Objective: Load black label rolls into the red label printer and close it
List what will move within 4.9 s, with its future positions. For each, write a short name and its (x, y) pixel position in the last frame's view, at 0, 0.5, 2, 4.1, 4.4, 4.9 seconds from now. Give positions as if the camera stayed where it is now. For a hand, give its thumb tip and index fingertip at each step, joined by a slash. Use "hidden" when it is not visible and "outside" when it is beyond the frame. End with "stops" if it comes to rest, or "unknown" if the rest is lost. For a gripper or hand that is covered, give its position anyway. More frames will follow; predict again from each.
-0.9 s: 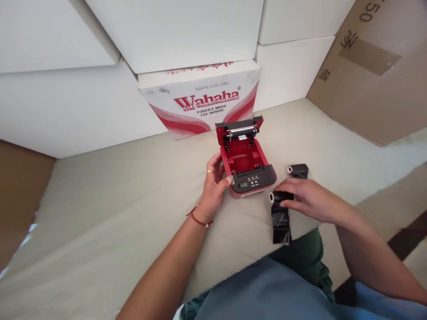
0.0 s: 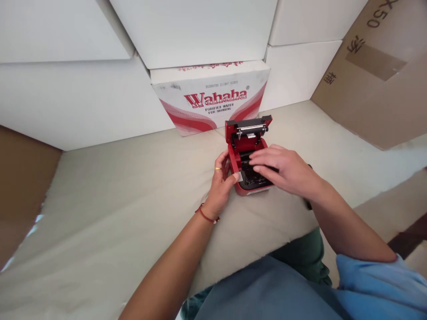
black label roll: (248, 163) (251, 159) hidden (304, 162) (289, 187) (289, 187)
left hand: (239, 174)/(230, 151) (252, 182)/(231, 151) (237, 183)/(239, 161) (241, 176)/(229, 148) stops
right hand: (254, 167)/(245, 166) (282, 140)/(271, 131) (263, 178)/(261, 162) (303, 169)/(298, 167) (303, 163)/(293, 160) (308, 180)/(300, 174)

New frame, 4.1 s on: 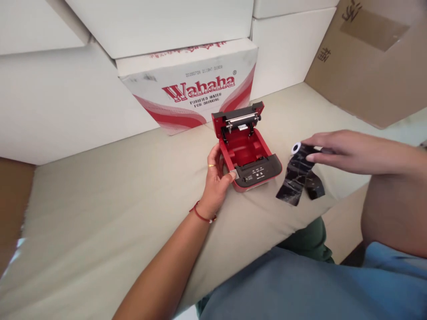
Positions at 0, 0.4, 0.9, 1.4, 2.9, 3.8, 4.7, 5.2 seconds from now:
black label roll: (314, 184) (314, 184) (308, 172) (248, 150) hidden (247, 155) (271, 153) (302, 190)
black label roll: (304, 152) (289, 181) (289, 181) (289, 181) (289, 181) (289, 181) (289, 181) (282, 173)
left hand: (237, 173)/(221, 144) (236, 173)/(221, 144) (237, 173)/(221, 144) (237, 173)/(221, 145) (246, 186)/(253, 181) (236, 169)/(217, 140) (235, 172)/(222, 145) (235, 173)/(221, 146)
right hand: (303, 158)/(296, 156) (301, 151)/(291, 149) (308, 169)/(299, 163) (252, 149)/(244, 144) (263, 154)/(252, 153) (273, 185)/(262, 185) (272, 156)/(268, 149) (280, 166)/(272, 159)

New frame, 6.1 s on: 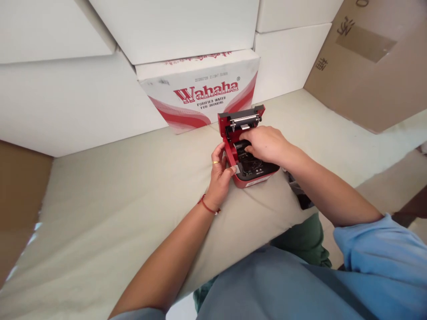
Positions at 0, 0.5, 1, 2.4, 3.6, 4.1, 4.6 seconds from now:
black label roll: (298, 188) (298, 188) (298, 188) (298, 188) (298, 188) (294, 171) (321, 176)
black label roll: (244, 149) (245, 151) hidden hidden (288, 154) (274, 199) (274, 199)
left hand: (235, 166)/(225, 143) (248, 182)/(255, 173) (247, 180)/(255, 175) (236, 164)/(218, 136) (236, 169)/(225, 144) stops
right hand: (249, 146)/(240, 141) (263, 110)/(257, 110) (262, 139)/(254, 143) (274, 180)/(261, 177) (292, 164)/(283, 155) (292, 167)/(284, 163) (324, 180)/(308, 166)

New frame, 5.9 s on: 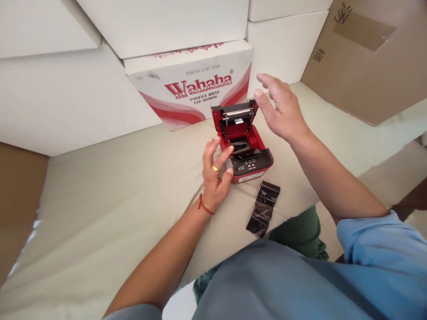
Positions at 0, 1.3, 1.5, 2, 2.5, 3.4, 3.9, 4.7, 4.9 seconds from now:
black label roll: (240, 147) (240, 147) (240, 147) (240, 147) (251, 155) (293, 186) stops
black label roll: (268, 195) (268, 195) (268, 195) (268, 195) (268, 195) (266, 194) (253, 142) (241, 149) (240, 147)
left hand: (232, 169)/(233, 150) (228, 163)/(211, 135) (229, 164)/(210, 134) (231, 164)/(218, 138) stops
right hand: (254, 90)/(249, 80) (256, 154)/(252, 150) (259, 156)/(253, 150) (256, 143)/(249, 149) unknown

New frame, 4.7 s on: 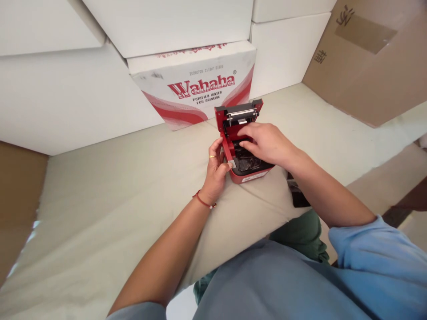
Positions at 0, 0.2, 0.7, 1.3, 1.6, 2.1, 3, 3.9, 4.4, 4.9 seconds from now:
black label roll: (297, 191) (297, 191) (297, 191) (297, 191) (297, 191) (297, 191) (297, 191) (297, 191) (297, 191) (305, 175)
black label roll: (244, 149) (244, 148) (244, 148) (244, 148) hidden hidden (246, 150) (297, 126) (276, 148) (276, 148)
left hand: (234, 165)/(223, 139) (233, 163)/(223, 139) (246, 182)/(260, 175) (248, 181)/(261, 177) (247, 181)/(259, 175) (229, 162)/(232, 145) (233, 162)/(217, 137) (233, 163)/(221, 137) stops
right hand: (244, 142)/(237, 138) (255, 164)/(246, 162) (269, 166)/(256, 163) (262, 109)/(248, 125) (253, 155)/(248, 143) (249, 164)/(248, 144) (248, 141)/(255, 155) (292, 132)/(290, 132) (297, 158)/(290, 154) (304, 175)/(289, 172)

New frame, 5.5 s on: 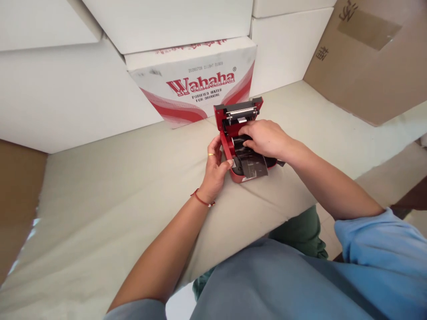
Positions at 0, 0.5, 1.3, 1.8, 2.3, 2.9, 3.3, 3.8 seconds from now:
red and black label printer: (242, 145) (245, 143) (246, 147) (245, 147) (247, 150) (238, 153) (231, 149) (232, 152)
black label roll: (243, 145) (243, 146) (243, 146) (243, 146) (243, 146) (243, 146) (243, 146) (232, 155)
left hand: (233, 162)/(221, 136) (243, 177)/(244, 157) (246, 176)/(256, 169) (229, 162)/(230, 139) (231, 163)/(232, 139) (223, 172)/(201, 146) (225, 169)/(207, 146) (228, 174)/(211, 151)
right hand: (246, 142)/(238, 138) (265, 106)/(258, 113) (261, 151)/(253, 146) (251, 164)/(252, 144) (268, 144)/(254, 136) (263, 185)/(250, 174) (259, 173)/(253, 178) (230, 146)/(230, 152)

